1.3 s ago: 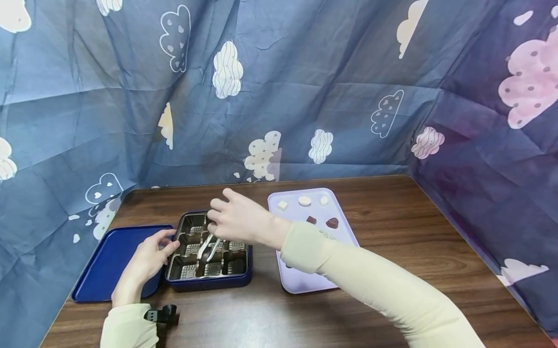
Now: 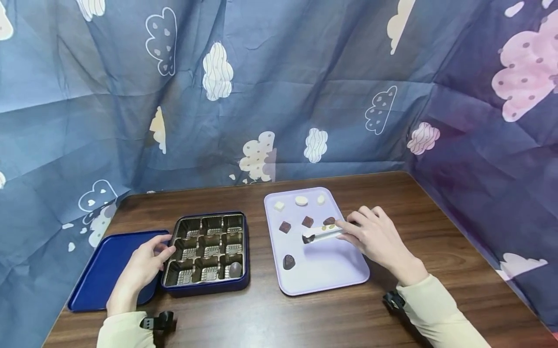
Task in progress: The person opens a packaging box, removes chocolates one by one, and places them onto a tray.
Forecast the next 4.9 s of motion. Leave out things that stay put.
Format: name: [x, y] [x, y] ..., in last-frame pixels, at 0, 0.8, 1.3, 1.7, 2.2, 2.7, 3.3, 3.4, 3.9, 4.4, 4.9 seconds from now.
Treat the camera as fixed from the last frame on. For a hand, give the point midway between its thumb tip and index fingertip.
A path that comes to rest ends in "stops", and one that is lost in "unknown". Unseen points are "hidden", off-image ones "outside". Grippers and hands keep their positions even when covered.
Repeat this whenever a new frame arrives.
small white tongs: [326, 233] [325, 246] [330, 245] [329, 235] [269, 235] [239, 257] [229, 264] [229, 265] [231, 263] [255, 236] [310, 227]
dark oval chocolate: [308, 239] [311, 253] stops
dark round chocolate: [235, 270] [235, 270] [235, 270] [235, 270] [235, 270] [235, 270] [232, 271] [231, 271] [228, 271] [247, 244] [298, 235]
right hand: [345, 230] [345, 243] [350, 242] [350, 229] [293, 230] [256, 248] [240, 249] [240, 248] [246, 252] [277, 229] [328, 223]

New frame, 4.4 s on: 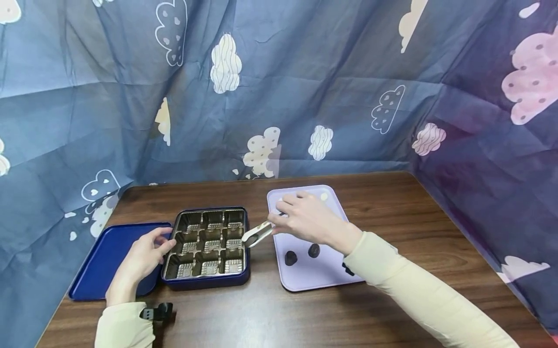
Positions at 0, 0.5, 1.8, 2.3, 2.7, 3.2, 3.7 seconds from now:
small white tongs: [260, 232] [315, 224] [352, 241] [359, 238] [357, 228] [374, 198] hidden
dark round chocolate: [250, 240] [302, 232] [337, 247] stops
right hand: [282, 225] [333, 221] [371, 238] [379, 235] [377, 226] [394, 206] unknown

